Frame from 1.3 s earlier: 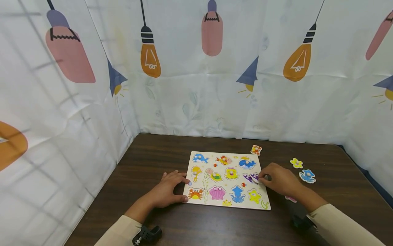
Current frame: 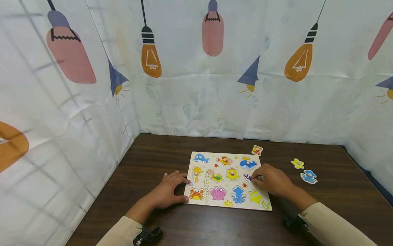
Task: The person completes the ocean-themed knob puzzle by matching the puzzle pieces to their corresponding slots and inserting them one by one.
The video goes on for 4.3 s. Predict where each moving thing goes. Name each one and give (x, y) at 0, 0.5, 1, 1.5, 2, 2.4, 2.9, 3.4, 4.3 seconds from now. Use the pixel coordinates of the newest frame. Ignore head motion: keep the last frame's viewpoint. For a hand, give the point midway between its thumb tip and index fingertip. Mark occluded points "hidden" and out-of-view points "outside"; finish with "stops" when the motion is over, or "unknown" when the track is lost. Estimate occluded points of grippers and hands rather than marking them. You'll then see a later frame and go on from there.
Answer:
orange crab puzzle piece: (257, 150) (257, 150) (257, 150) (257, 150) (256, 150) (256, 150) (255, 149) (254, 149) (244, 156)
right hand: (248, 184) (251, 184) (260, 176) (258, 161) (254, 152) (252, 151) (252, 150) (252, 150) (241, 160)

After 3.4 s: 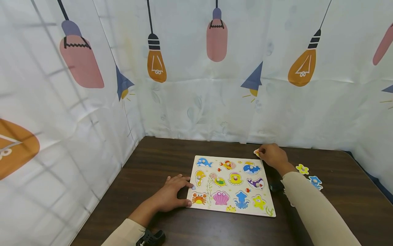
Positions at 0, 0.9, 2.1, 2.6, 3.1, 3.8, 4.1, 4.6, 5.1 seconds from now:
orange crab puzzle piece: (257, 153) (247, 160) (234, 174) (227, 182) (217, 187) (207, 192) (203, 194) (198, 197) (196, 197)
right hand: (255, 154) (244, 164) (231, 180) (224, 188) (213, 193) (203, 197) (200, 198) (195, 200) (191, 201)

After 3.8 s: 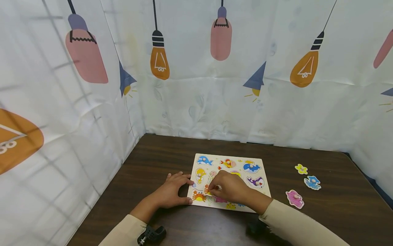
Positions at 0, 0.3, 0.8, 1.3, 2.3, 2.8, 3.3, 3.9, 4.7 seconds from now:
orange crab puzzle piece: (208, 190) (204, 192) (198, 194) stops
right hand: (204, 195) (201, 196) (196, 198) (192, 198) (207, 199) (222, 196) (238, 193) (255, 194) (273, 194)

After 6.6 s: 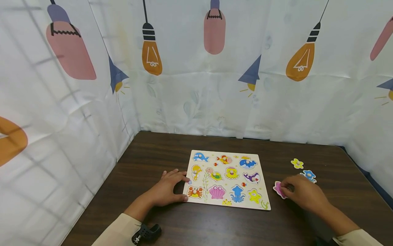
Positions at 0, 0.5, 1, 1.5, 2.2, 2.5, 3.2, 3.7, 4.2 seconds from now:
pink shell puzzle piece: (281, 190) (271, 188) (262, 188) (252, 189) (240, 191) (236, 192) (227, 193) (218, 193) (216, 193)
right hand: (277, 192) (269, 190) (259, 192) (248, 192) (236, 196) (231, 196) (222, 195) (215, 195) (211, 195)

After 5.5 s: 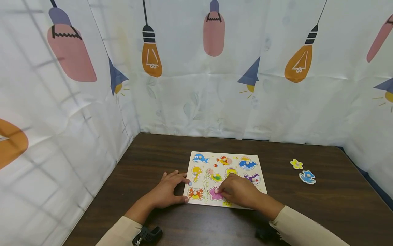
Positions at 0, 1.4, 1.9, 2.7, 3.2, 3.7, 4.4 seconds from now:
blue squid puzzle piece: (307, 177) (307, 177) (307, 177) (307, 177) (306, 177) (301, 179) (288, 181)
right hand: (215, 197) (268, 183) (286, 180) (302, 176) (304, 178) (298, 180) (285, 184)

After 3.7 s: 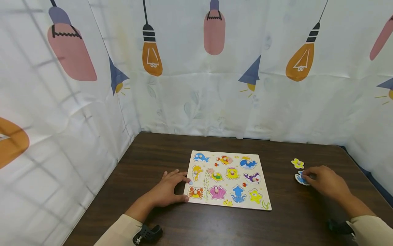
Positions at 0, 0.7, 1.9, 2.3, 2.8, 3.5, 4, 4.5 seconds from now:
blue squid puzzle piece: (302, 178) (289, 180) (268, 187) (262, 189) (254, 191) (243, 193) (238, 194) (236, 195)
right hand: (299, 180) (286, 183) (265, 190) (258, 192) (250, 193) (239, 196) (234, 196) (232, 197)

